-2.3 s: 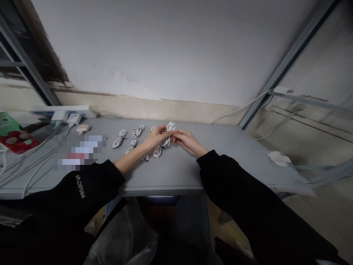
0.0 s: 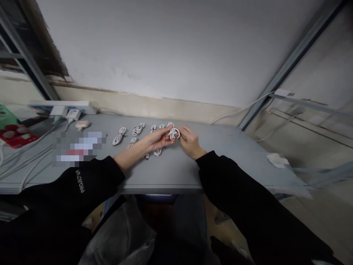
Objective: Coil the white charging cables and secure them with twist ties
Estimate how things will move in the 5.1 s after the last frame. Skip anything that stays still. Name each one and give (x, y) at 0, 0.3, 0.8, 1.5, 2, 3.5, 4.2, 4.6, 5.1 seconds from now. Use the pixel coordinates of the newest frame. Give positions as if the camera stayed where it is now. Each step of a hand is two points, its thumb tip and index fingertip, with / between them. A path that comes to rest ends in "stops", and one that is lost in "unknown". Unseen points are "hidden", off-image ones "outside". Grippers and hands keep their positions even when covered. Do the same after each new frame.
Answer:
coiled white charging cable: (173, 132) (171, 130) (172, 130) (172, 130) (172, 132) hidden (180, 148) stops
left hand: (172, 126)/(173, 129) (174, 124)/(174, 128) (175, 128)/(176, 129) (176, 130)/(175, 128) (176, 132)/(171, 133) (165, 128)/(166, 123) (161, 127)/(164, 124) (153, 128)/(160, 126) (156, 129)/(163, 129)

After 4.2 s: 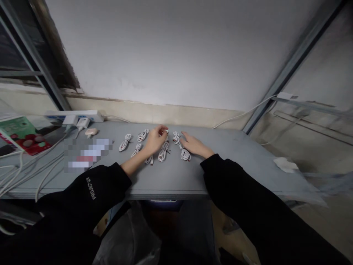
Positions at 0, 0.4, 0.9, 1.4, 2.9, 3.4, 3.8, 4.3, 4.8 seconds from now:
coiled white charging cable: (125, 142) (125, 142) (125, 142) (125, 142) (125, 142) (125, 142) (125, 142) (136, 136) (147, 129)
left hand: (165, 132)/(168, 130) (157, 134)/(164, 131) (160, 135)/(167, 135) (164, 132)/(167, 136) (163, 131)/(166, 132) (165, 134)/(167, 135) (167, 136)/(169, 138) (141, 136)/(139, 133) unknown
right hand: (179, 138)/(180, 133) (190, 136)/(187, 133) (189, 140)/(186, 137) (190, 141)/(186, 137) (190, 141)/(185, 138) (190, 142)/(185, 138) (190, 141)/(186, 136) stops

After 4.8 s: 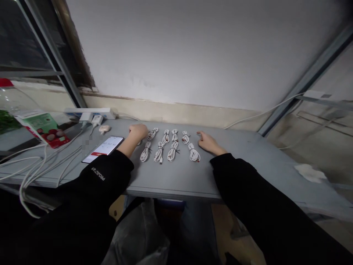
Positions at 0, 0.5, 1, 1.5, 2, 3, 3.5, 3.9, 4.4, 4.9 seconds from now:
coiled white charging cable: (157, 128) (170, 121) (183, 131) (181, 133) (183, 134) (181, 132) (182, 136) (182, 135) (183, 134) (155, 119)
black twist tie: hidden hidden (185, 134) (184, 135) (185, 136) (183, 134) (184, 134) (185, 134) (187, 132) (208, 120)
right hand: (201, 142)/(197, 134) (199, 132)/(197, 128) (185, 136)/(184, 137) (186, 134)/(185, 143) (187, 135)/(187, 139) (183, 136)/(183, 138) (186, 135)/(184, 136) (187, 134)/(186, 137) (190, 131)/(190, 133) (213, 123)/(211, 125)

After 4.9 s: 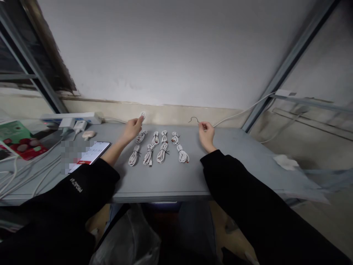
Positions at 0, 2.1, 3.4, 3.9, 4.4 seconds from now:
coiled white charging cable: (141, 121) (125, 148) (125, 144) stops
coiled white charging cable: (141, 137) (141, 137) (161, 125) (174, 132) (175, 133)
black twist tie: (195, 119) (190, 137) hidden hidden hidden
black twist tie: hidden hidden (162, 124) (174, 131) (176, 134)
left hand: (143, 115)/(141, 126) (136, 139)/(133, 138) (156, 128)/(161, 122) (179, 132)/(175, 138) (174, 127)/(171, 139)
right hand: (200, 122)/(198, 124) (192, 136)/(195, 138) (180, 132)/(182, 133) (177, 136)/(177, 141) (176, 136)/(179, 144)

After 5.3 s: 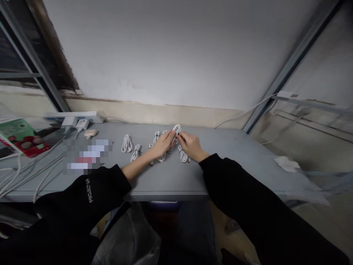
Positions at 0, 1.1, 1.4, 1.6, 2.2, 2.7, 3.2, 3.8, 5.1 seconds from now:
coiled white charging cable: (174, 134) (172, 133) (175, 134) (173, 132) (148, 124) (146, 134) stops
coiled white charging cable: (136, 152) (136, 152) (136, 152) (136, 152) (136, 152) (136, 152) (136, 152) (136, 152) (161, 127)
black twist tie: (175, 133) (175, 132) (184, 128) (187, 125) (191, 129) (191, 135) (190, 136) (189, 137) hidden
left hand: (177, 129)/(174, 140) (173, 125)/(173, 139) (175, 129)/(170, 138) (173, 126)/(169, 138) (151, 127)/(151, 128) (148, 133)/(147, 136) (147, 137)/(146, 136) (150, 132)/(144, 127) (164, 135)/(164, 128)
right hand: (176, 136)/(179, 141) (178, 135)/(175, 134) (185, 129)/(184, 130) (192, 126)/(191, 128) (196, 130)/(193, 133) (194, 135)/(193, 139) (194, 138)/(194, 140) (194, 138)/(194, 140) (188, 130)/(188, 128)

